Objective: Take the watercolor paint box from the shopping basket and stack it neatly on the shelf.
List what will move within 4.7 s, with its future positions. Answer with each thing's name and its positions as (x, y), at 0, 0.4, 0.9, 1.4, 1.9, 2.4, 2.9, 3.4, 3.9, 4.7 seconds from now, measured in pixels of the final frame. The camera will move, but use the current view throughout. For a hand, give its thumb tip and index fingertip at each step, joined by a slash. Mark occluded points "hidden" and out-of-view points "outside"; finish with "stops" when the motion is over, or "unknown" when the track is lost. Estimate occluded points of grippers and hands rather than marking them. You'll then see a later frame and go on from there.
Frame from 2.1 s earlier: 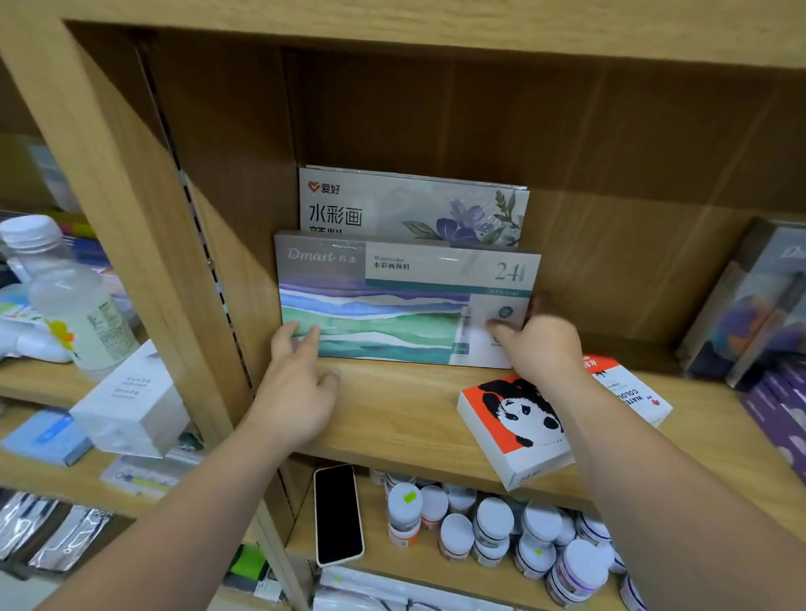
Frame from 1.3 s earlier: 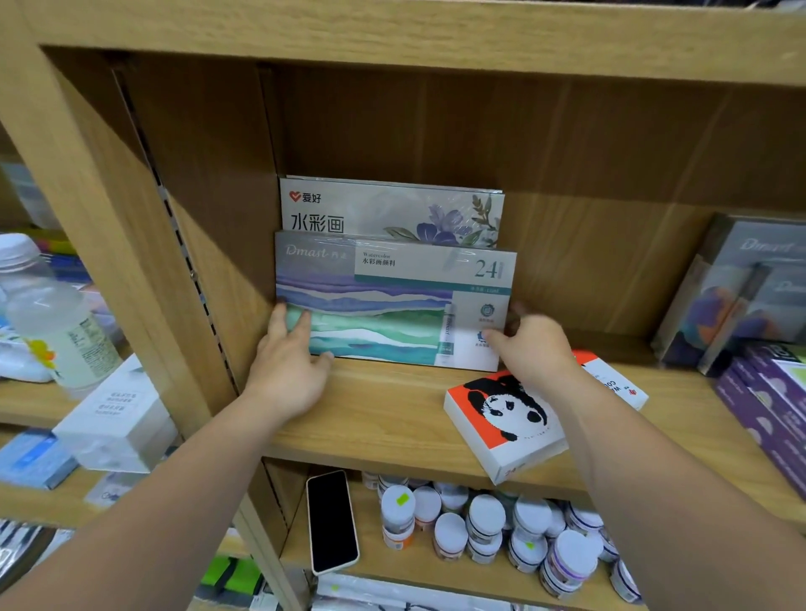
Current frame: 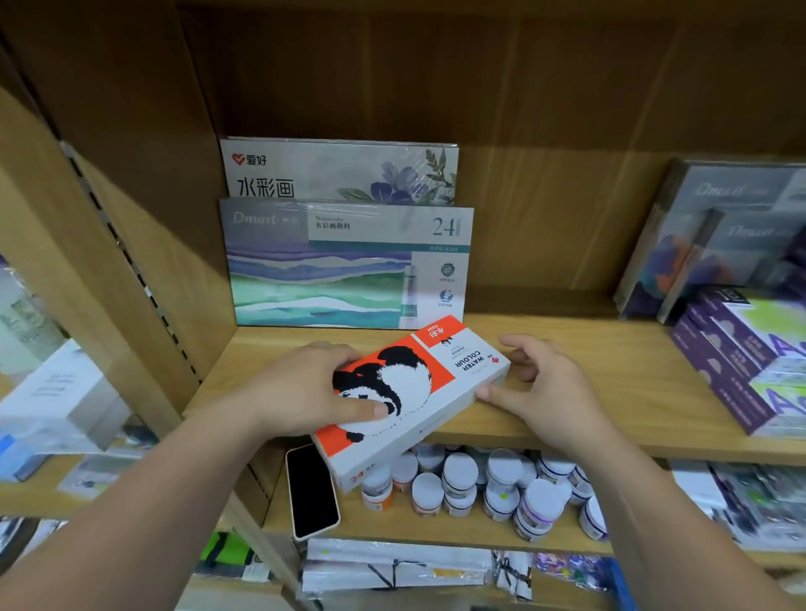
orange panda watercolor box: (409, 393) (468, 410) (473, 421) (362, 368) (325, 353) (306, 340) hidden hidden hidden hidden
left hand: (386, 410)/(373, 372) (468, 411)/(453, 345) (468, 472)/(470, 378) (364, 395)/(338, 354) (294, 376)/(278, 356) (327, 375)/(326, 355) outside outside outside outside
right hand: (477, 391)/(494, 338) (484, 409)/(482, 388) (484, 407)/(460, 364) (418, 419)/(427, 338) (366, 389)/(377, 325) (469, 424)/(480, 386) outside outside outside outside

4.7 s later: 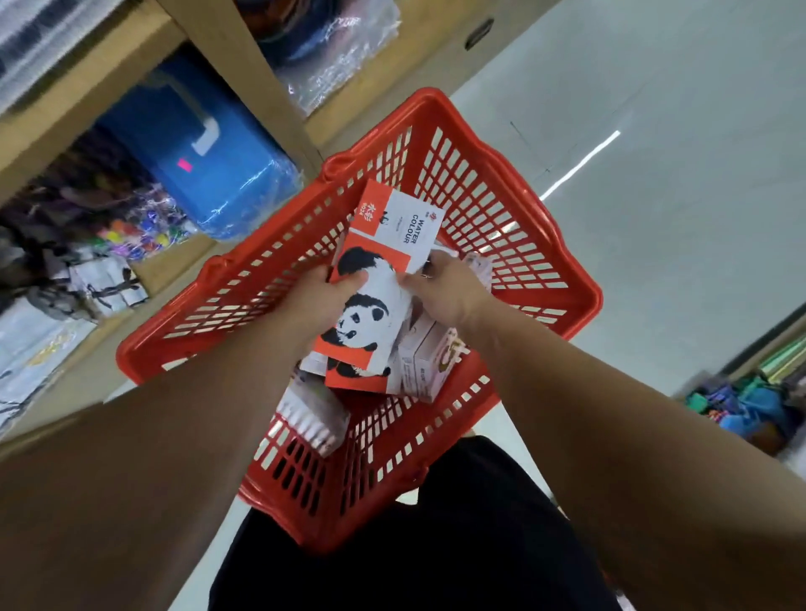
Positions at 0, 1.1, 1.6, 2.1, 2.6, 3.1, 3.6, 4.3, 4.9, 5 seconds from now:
orange panda watercolor box: (356, 372) (288, 330) (284, 293) hidden hidden hidden hidden hidden hidden hidden
orange panda watercolor box: (378, 275) (337, 343) outside hidden hidden hidden hidden hidden hidden hidden
left hand: (368, 271)/(360, 270) (342, 337)/(321, 303) outside/(7, 292) unknown
right hand: (403, 274)/(408, 261) (363, 325)/(361, 307) (221, 389)/(283, 225) unknown

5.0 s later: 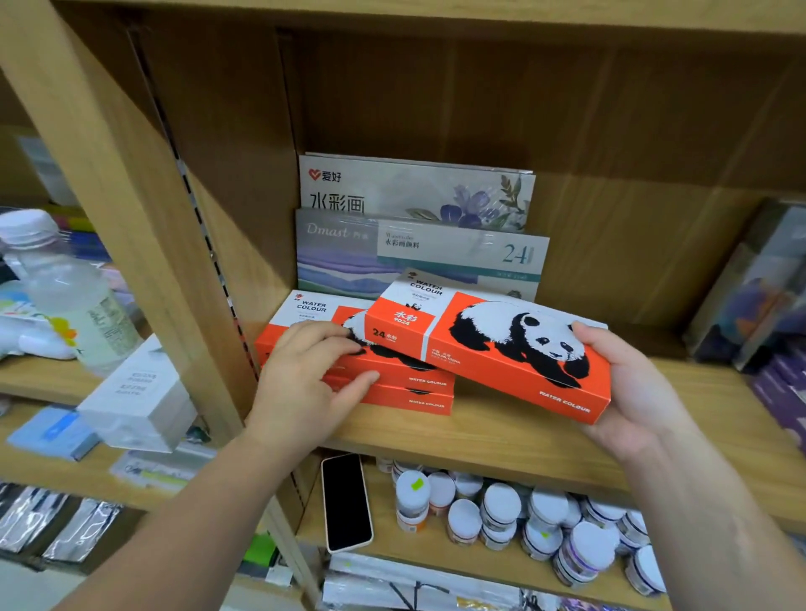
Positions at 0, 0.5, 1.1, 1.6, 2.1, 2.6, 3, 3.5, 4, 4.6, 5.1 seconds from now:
orange panda watercolor box: (356, 343) (367, 370) (371, 373) (372, 370) (373, 368) (363, 367) (358, 364) (358, 364) (358, 364) (369, 369) (369, 371)
orange panda watercolor box: (489, 340) (374, 324) (355, 313) (360, 309) (358, 309) (353, 313) (343, 314) (343, 314) (344, 314) (357, 322) (365, 322)
left hand: (370, 367)/(351, 345) (325, 361)/(310, 344) (354, 368)/(343, 312) (342, 396)/(338, 309) (346, 390)/(324, 307) (328, 382)/(304, 346) (308, 407)/(302, 372) (286, 433)/(296, 406) (295, 422)/(297, 376) (344, 395)/(336, 304) (339, 383)/(333, 306)
right hand: (566, 329)/(541, 325) (486, 293)/(468, 307) (448, 321)/(443, 291) (434, 352)/(453, 304) (436, 383)/(450, 328) (428, 368)/(459, 302) (430, 352)/(448, 315) (421, 383)/(446, 322) (418, 396)/(444, 324) (415, 375)/(446, 312) (428, 381)/(450, 309)

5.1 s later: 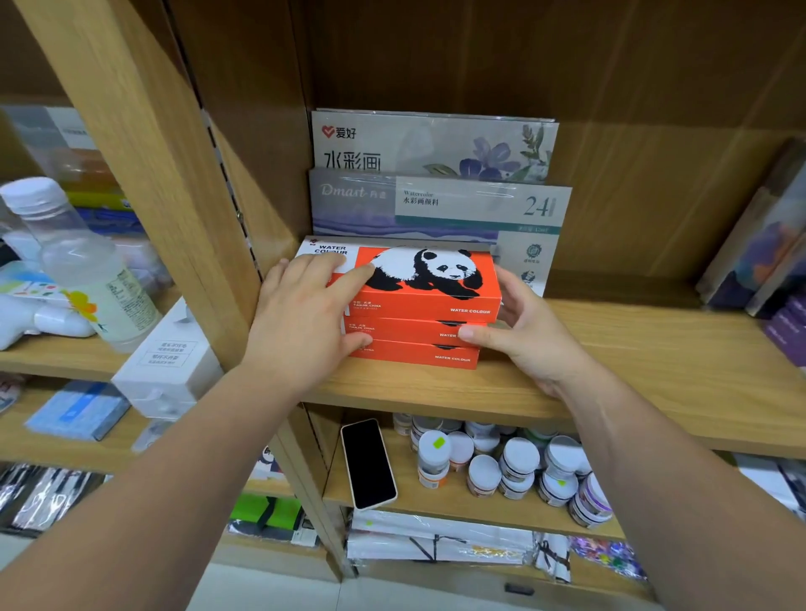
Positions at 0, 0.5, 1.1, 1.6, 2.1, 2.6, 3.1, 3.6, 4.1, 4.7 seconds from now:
orange panda watercolor box: (398, 278) (396, 278) (393, 281) (394, 278) (394, 279) (396, 278) (417, 283) stops
left hand: (366, 345)/(356, 269) (379, 315)/(366, 251) (368, 319)/(361, 261) (374, 314)/(366, 249) (371, 309)/(369, 247) (368, 313)/(365, 251) (732, 506)/(677, 436) outside outside outside
right hand: (458, 338)/(472, 267) (464, 321)/(478, 263) (460, 345)/(482, 249) (464, 338)/(483, 256) (476, 341)/(483, 299) (471, 331)/(477, 289) outside outside outside outside

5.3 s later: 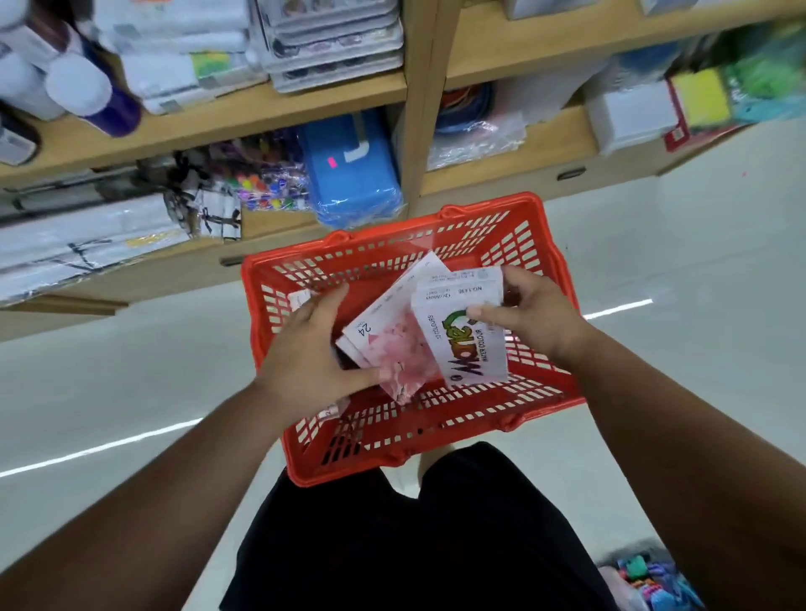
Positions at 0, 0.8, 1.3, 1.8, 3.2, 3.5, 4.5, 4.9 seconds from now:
orange panda watercolor box: (306, 309) (306, 309) (306, 309) (296, 343) outside hidden hidden hidden
white Marie's watercolor box: (462, 328) (192, 367) (227, 383) (229, 385) outside outside hidden hidden
left hand: (395, 372)/(345, 282) (164, 344)/(171, 336) (194, 355)/(203, 346) (197, 359)/(206, 348) outside outside unknown
right hand: (470, 315)/(469, 289) (336, 312)/(347, 314) (288, 322)/(314, 311) (301, 318)/(327, 297) (155, 82)/(94, 97) unknown

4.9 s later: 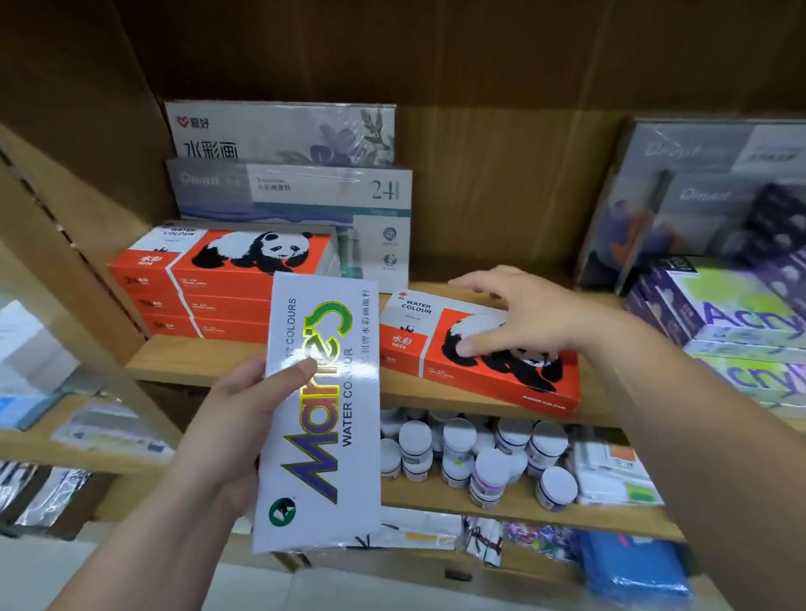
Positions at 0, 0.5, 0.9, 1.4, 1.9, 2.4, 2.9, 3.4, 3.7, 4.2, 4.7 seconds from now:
orange panda watercolor box: (476, 348) (471, 342) (333, 235) (207, 218) (189, 225) (181, 225) (192, 232) (177, 233) (184, 232) (175, 236) (173, 237)
white Marie's watercolor box: (320, 412) (287, 397) (130, 362) outside outside (9, 383) (16, 402) (16, 410) (18, 409) (31, 414) (38, 411)
left hand: (315, 366)/(322, 357) (279, 350)/(287, 337) (105, 315)/(131, 303) outside outside outside outside (2, 390)/outside (2, 389)/outside (15, 393)/(13, 372) (24, 387)/(19, 369)
right hand: (457, 349)/(448, 290) (465, 381)/(460, 299) (363, 280)/(351, 186) (242, 252)/(229, 202) (209, 261)/(207, 203) (253, 279)/(261, 214) (259, 279)/(317, 209) (249, 278)/(290, 206) (272, 266)/(293, 232) (251, 281)/(290, 235) (251, 278)/(299, 205)

